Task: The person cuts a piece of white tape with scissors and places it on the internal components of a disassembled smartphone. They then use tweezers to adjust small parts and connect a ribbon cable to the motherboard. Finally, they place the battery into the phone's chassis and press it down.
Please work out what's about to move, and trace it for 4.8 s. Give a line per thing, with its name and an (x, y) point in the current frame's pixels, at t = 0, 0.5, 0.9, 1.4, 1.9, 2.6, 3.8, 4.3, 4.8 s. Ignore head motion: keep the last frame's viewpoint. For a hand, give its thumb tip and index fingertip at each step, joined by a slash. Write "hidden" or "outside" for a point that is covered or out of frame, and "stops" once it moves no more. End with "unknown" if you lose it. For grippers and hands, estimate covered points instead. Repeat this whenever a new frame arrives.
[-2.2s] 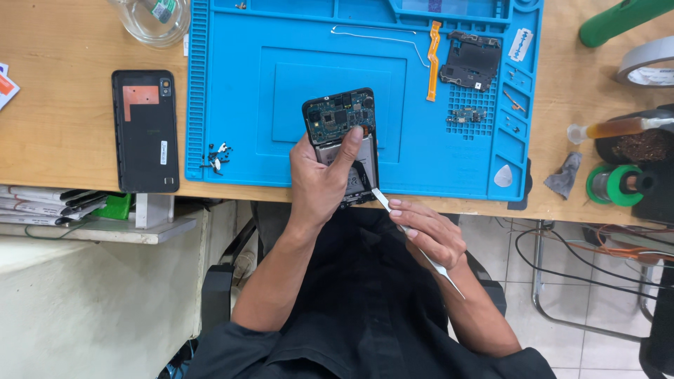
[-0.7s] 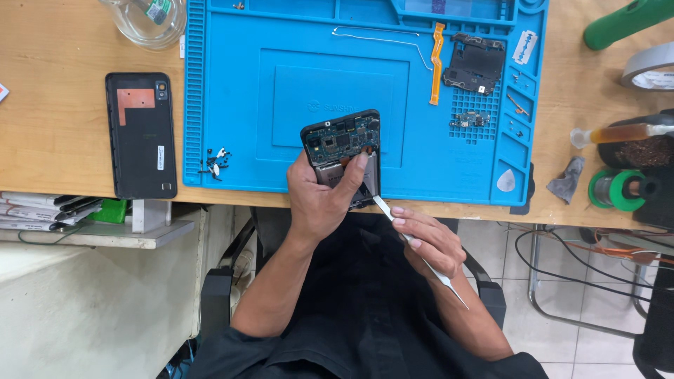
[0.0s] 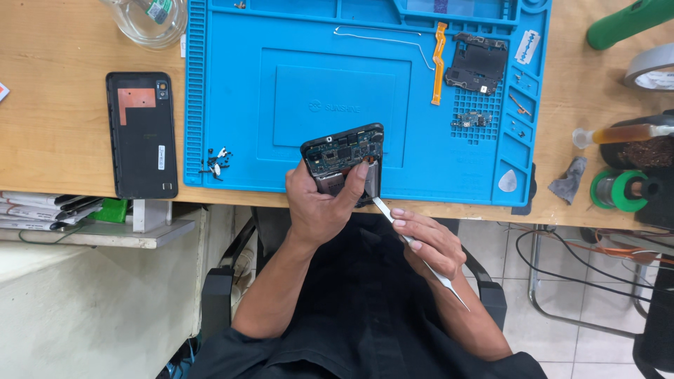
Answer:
disassembled smartphone chassis: (343, 165) (341, 162) (346, 179) (389, 232) (400, 249) (429, 258) (438, 247) stops
metal tweezers: (421, 253) (420, 253) (460, 277) (519, 251) (498, 304) (485, 308) (484, 289) (489, 294) (486, 278)
left hand: (363, 166)/(351, 157) (360, 164)/(348, 157) (362, 181)/(356, 177) (401, 244)/(385, 226) (409, 260)/(399, 242) (420, 268)/(411, 251) (430, 260)/(428, 250) (427, 266)/(414, 256) (418, 266)/(414, 262)
right hand: (399, 238)/(402, 244) (397, 237)/(400, 244) (428, 266)/(449, 272) (420, 239)/(485, 249) (425, 254)/(474, 288) (442, 258)/(465, 291) (438, 234)/(459, 271) (437, 261)/(486, 272) (434, 251)/(453, 258)

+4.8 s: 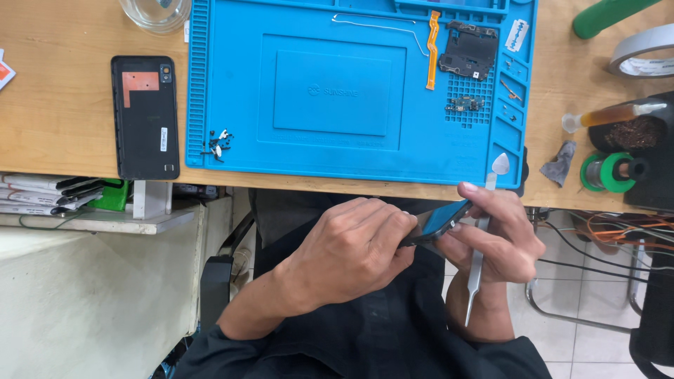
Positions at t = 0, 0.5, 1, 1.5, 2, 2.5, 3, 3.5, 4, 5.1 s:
disassembled smartphone chassis: (434, 221) (431, 220) (432, 220) (432, 226) (434, 230) (427, 229) (407, 224) (385, 215) (375, 212) (365, 140)
metal tweezers: (479, 248) (467, 246) (460, 246) (463, 255) (464, 265) (467, 262) (464, 256) (464, 247) (453, 227) (454, 101)
left hand: (413, 235)/(410, 230) (409, 231)/(406, 229) (409, 232)/(408, 229) (419, 244)/(411, 233) (418, 249)/(411, 234) (408, 242)/(405, 236) (407, 231)/(391, 233) (401, 216)/(396, 204) (368, 187)/(379, 169) (341, 156)/(310, 129)
right hand: (429, 225)/(447, 231) (425, 227)/(438, 233) (427, 237)/(444, 230) (427, 228)/(448, 233) (431, 224)/(449, 232) (427, 223)/(455, 237) (415, 230)/(469, 207) (413, 215)/(429, 184) (410, 208)/(414, 167) (453, 113)/(447, 106)

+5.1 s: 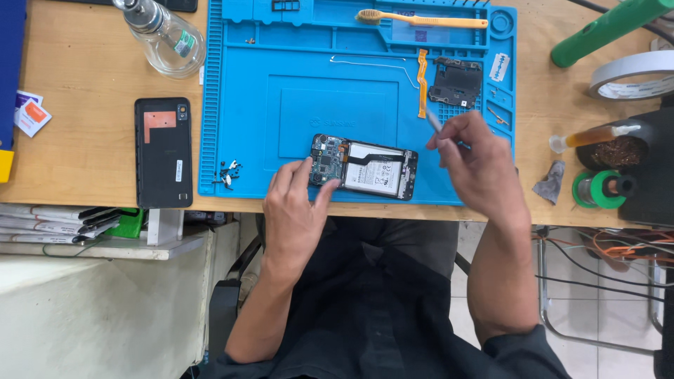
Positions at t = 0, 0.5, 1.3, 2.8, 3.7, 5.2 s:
metal tweezers: (442, 131) outside outside hidden hidden hidden
left hand: (341, 183)/(312, 159) (342, 195)/(329, 160) (344, 191)/(327, 164) (343, 188)/(335, 165) (344, 187)/(343, 165) (339, 191)/(341, 149)
right hand: (443, 142)/(436, 136) outside outside (342, 157)/(343, 136) (349, 160)/(344, 138) (364, 193)/(378, 142)

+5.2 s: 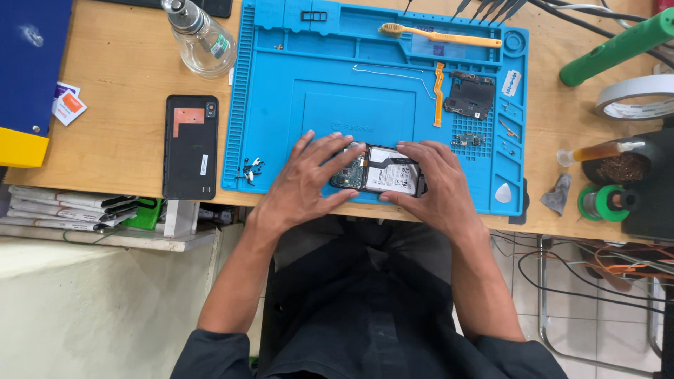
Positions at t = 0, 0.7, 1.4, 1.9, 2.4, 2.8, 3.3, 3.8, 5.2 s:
small circuit board: (469, 140) (469, 140) (471, 146) (469, 181) (434, 174) (429, 176) (440, 184) (420, 196) (435, 172)
left hand: (358, 193)/(363, 153) (348, 188)/(345, 142) (353, 193)/(347, 153) (364, 196)/(353, 158) (408, 205)/(406, 182) (408, 205)/(405, 185) (428, 194)/(432, 183) (420, 177)/(410, 193) (422, 200)/(429, 156)
right hand: (381, 197)/(398, 149) (398, 191)/(420, 146) (481, 154)/(479, 132) (470, 183)/(478, 153) (441, 187)/(439, 185) (431, 191)/(432, 185) (456, 183)/(456, 174) (431, 203)/(434, 199) (446, 177)/(445, 178)

